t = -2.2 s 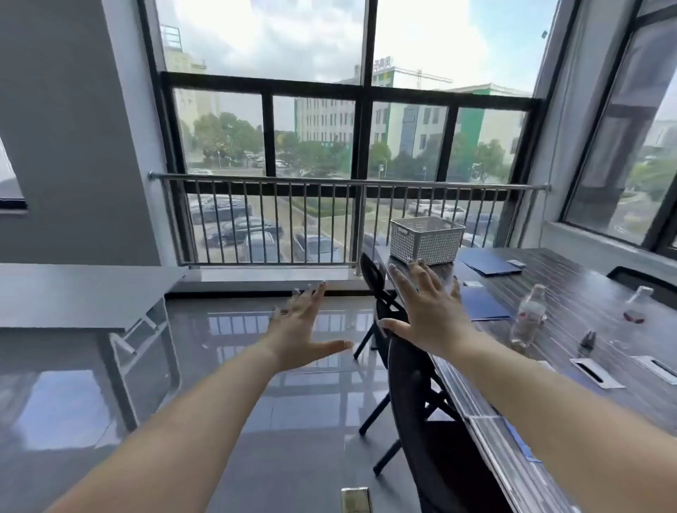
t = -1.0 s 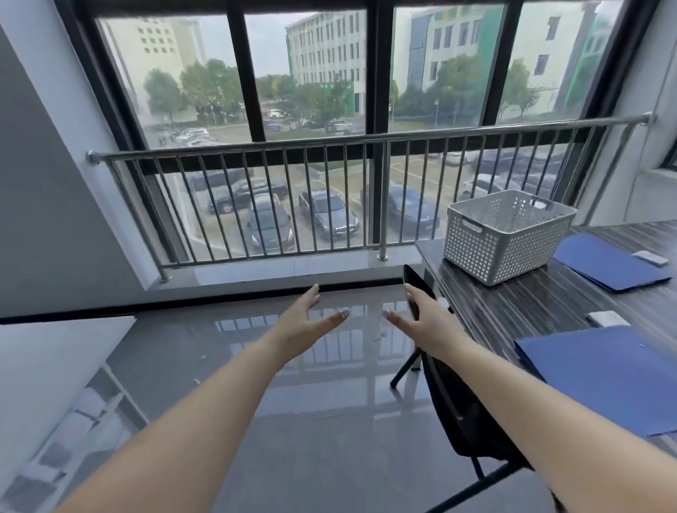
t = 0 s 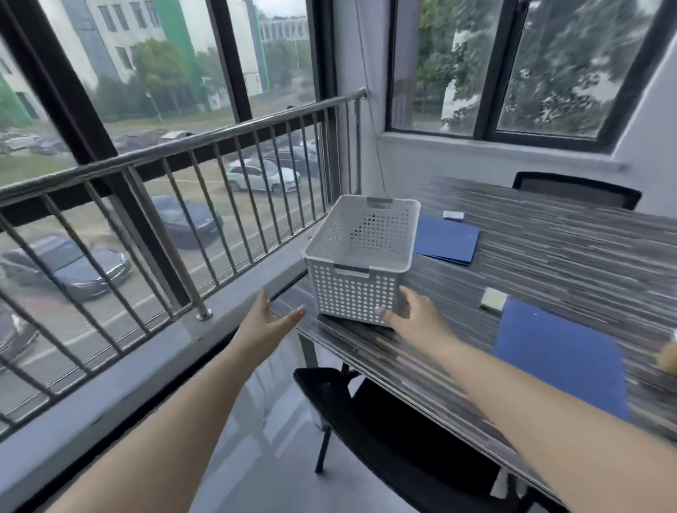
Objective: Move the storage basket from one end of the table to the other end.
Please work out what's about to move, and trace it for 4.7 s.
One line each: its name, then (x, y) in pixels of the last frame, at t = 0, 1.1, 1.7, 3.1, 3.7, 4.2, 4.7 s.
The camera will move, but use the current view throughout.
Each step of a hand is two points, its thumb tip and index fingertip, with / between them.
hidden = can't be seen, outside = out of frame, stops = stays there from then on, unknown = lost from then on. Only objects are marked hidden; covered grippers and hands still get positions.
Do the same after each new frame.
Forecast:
white perforated storage basket: (364, 257) (373, 266) (436, 297) hidden hidden hidden hidden
left hand: (304, 303)/(264, 284) (313, 247)/(325, 243) (358, 263)/(379, 259) unknown
right hand: (379, 310)/(397, 291) (398, 276)/(403, 266) (443, 344)/(458, 326) unknown

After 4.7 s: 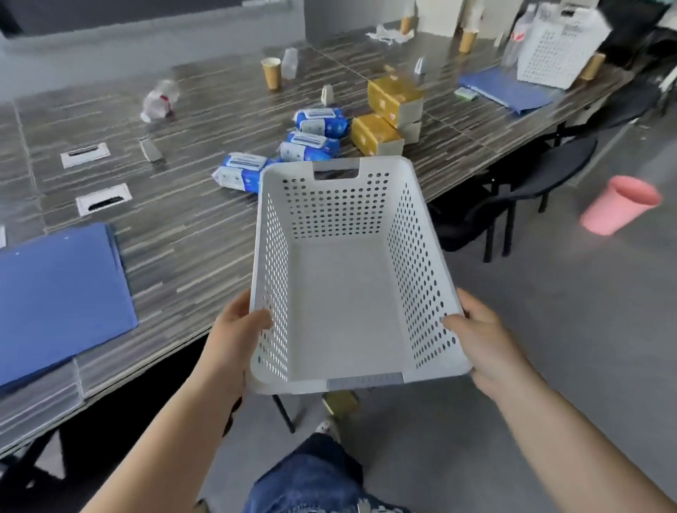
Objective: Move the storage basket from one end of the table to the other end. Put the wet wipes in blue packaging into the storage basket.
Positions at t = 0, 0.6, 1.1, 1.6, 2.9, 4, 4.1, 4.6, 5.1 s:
white perforated storage basket: (349, 275) (227, 198) (180, 160) (169, 163) (159, 159) stops
blue wet wipes pack: (245, 173) (245, 173) (245, 173) (245, 173) (251, 173) (254, 87) (242, 88) (244, 93) (240, 98)
left hand: (268, 328)/(284, 293) (166, 247)/(174, 217) (120, 191)/(121, 170) (99, 179)/(103, 180) (236, 148)/(234, 169) (242, 67)/(237, 75) (231, 64)/(226, 75) (191, 78)/(202, 92) (176, 95)/(199, 100)
right hand: (447, 321)/(428, 287) (306, 200)/(285, 181) (243, 158)/(228, 143) (221, 150)/(217, 148) (255, 150)/(261, 155) (260, 66)/(254, 56) (263, 65)/(266, 50) (262, 70)/(256, 79) (262, 59)/(248, 80)

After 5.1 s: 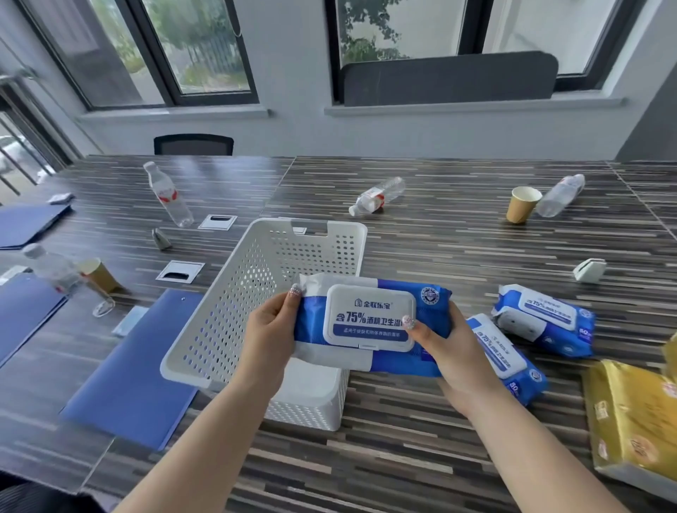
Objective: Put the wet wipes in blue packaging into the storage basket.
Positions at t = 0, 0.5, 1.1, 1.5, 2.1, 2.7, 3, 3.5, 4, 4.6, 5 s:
blue wet wipes pack: (370, 324) (362, 319) (335, 305) (278, 268) (297, 289) (304, 294) (306, 296) (305, 295) (299, 292) stops
left hand: (294, 289)/(316, 305) (282, 299)/(304, 310) (268, 298)/(287, 294) (223, 262)/(248, 263) (284, 278)/(284, 289) (286, 291)/(288, 299) (284, 292)/(285, 304) (284, 291)/(284, 300) (272, 277)/(275, 277) (352, 268)/(353, 258) (450, 301)/(451, 293)
right hand: (406, 326)/(405, 295) (426, 303)/(417, 297) (395, 286)/(391, 283) (323, 257)/(322, 257) (309, 280)/(323, 281) (317, 295)/(330, 294) (314, 298)/(330, 299) (313, 299)/(332, 301) (301, 272)/(313, 266) (382, 285)/(386, 271) (507, 335)/(508, 321)

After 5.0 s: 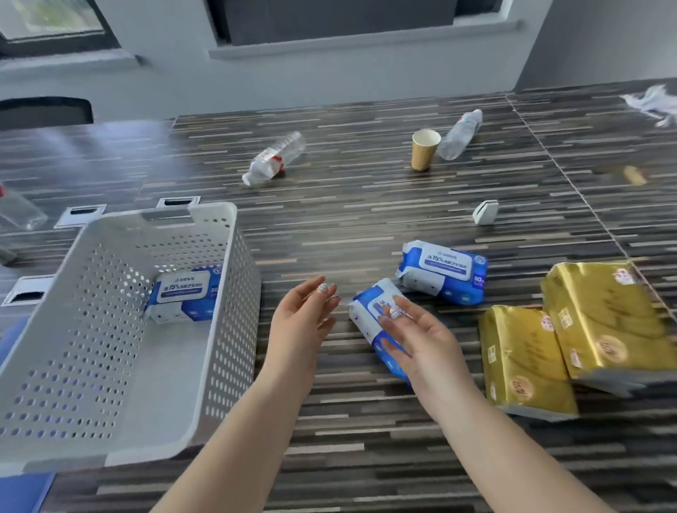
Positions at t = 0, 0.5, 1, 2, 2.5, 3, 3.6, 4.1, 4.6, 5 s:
blue wet wipes pack: (383, 323) (400, 329) (398, 329) (377, 318) (365, 331) (361, 338) (364, 302) (247, 276) (120, 294) (158, 324)
left hand: (328, 288)/(328, 279) (377, 294)/(363, 283) (383, 288)/(358, 290) (342, 321)/(346, 316) (332, 340)/(330, 328) (328, 348)/(329, 336) (304, 295)/(324, 295) (180, 277)/(207, 267) (79, 294)/(85, 301) (117, 317)/(136, 331)
right hand: (391, 314)/(391, 299) (424, 345)/(443, 344) (410, 342)/(418, 337) (433, 286)/(428, 288) (427, 293)/(421, 298) (408, 290)/(410, 288) (415, 268)/(411, 267) (278, 266)/(288, 243) (134, 284)/(162, 269) (157, 319)/(185, 313)

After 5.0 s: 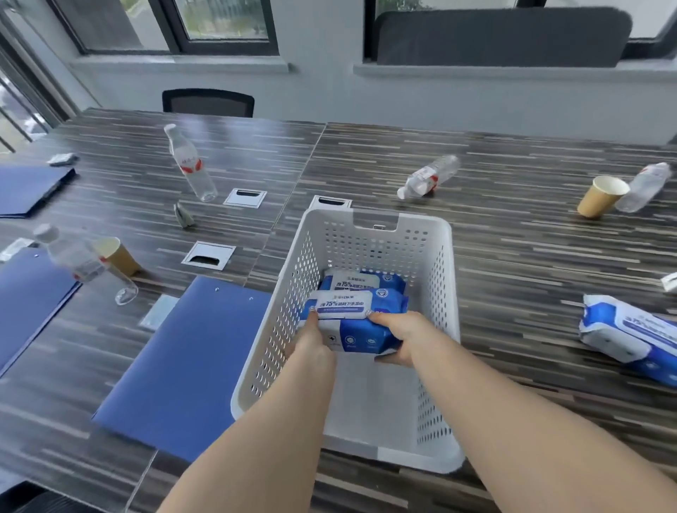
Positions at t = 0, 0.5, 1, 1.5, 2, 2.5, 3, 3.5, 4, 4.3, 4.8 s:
blue wet wipes pack: (353, 319) (351, 337) stops
blue wet wipes pack: (632, 337) (632, 337) (632, 337) (632, 337) (632, 337) (632, 337) (623, 338) (595, 345) (591, 325) (562, 319) (514, 316)
left hand: (313, 303)/(319, 319) (318, 329)/(323, 344) (323, 331)/(324, 340) (337, 291)/(340, 293) (485, 282)/(480, 264) (667, 333)/(651, 316) (655, 325)/(627, 317) (636, 314)/(593, 321) (624, 305)/(592, 301) (594, 305)/(537, 304) (550, 322)/(510, 309)
right hand: (360, 316)/(376, 315) (356, 345)/(373, 343) (357, 344)/(375, 343) (367, 294)/(371, 289) (540, 285)/(548, 283) outside outside (673, 333)/outside outside (669, 323)/outside (656, 346)/(645, 340)

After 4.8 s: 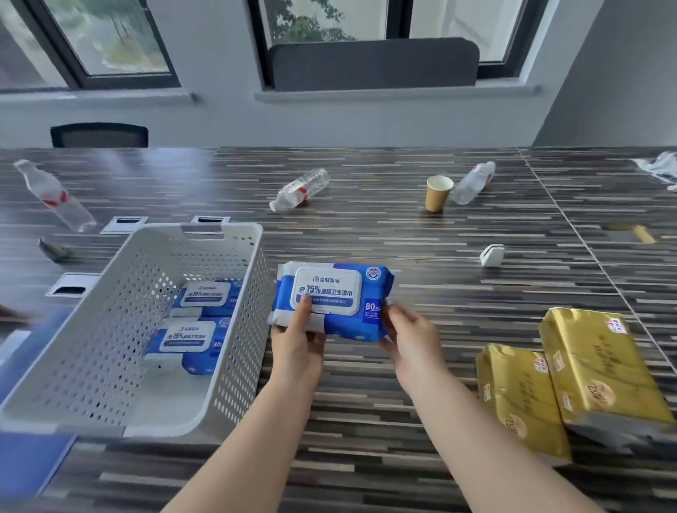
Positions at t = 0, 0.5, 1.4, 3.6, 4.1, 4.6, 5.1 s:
blue wet wipes pack: (332, 300) (330, 302) (347, 307) (155, 387) (162, 396) (174, 395) (174, 395)
left hand: (313, 299)/(302, 293) (304, 302)/(287, 297) (289, 304)/(304, 309) (133, 418)/(145, 411) unknown
right hand: (390, 306)/(387, 302) (394, 307)/(395, 307) (372, 317)/(377, 304) (167, 387)/(200, 381) (177, 390)/(207, 380) (197, 322)/(199, 335) (170, 288)/(169, 285)

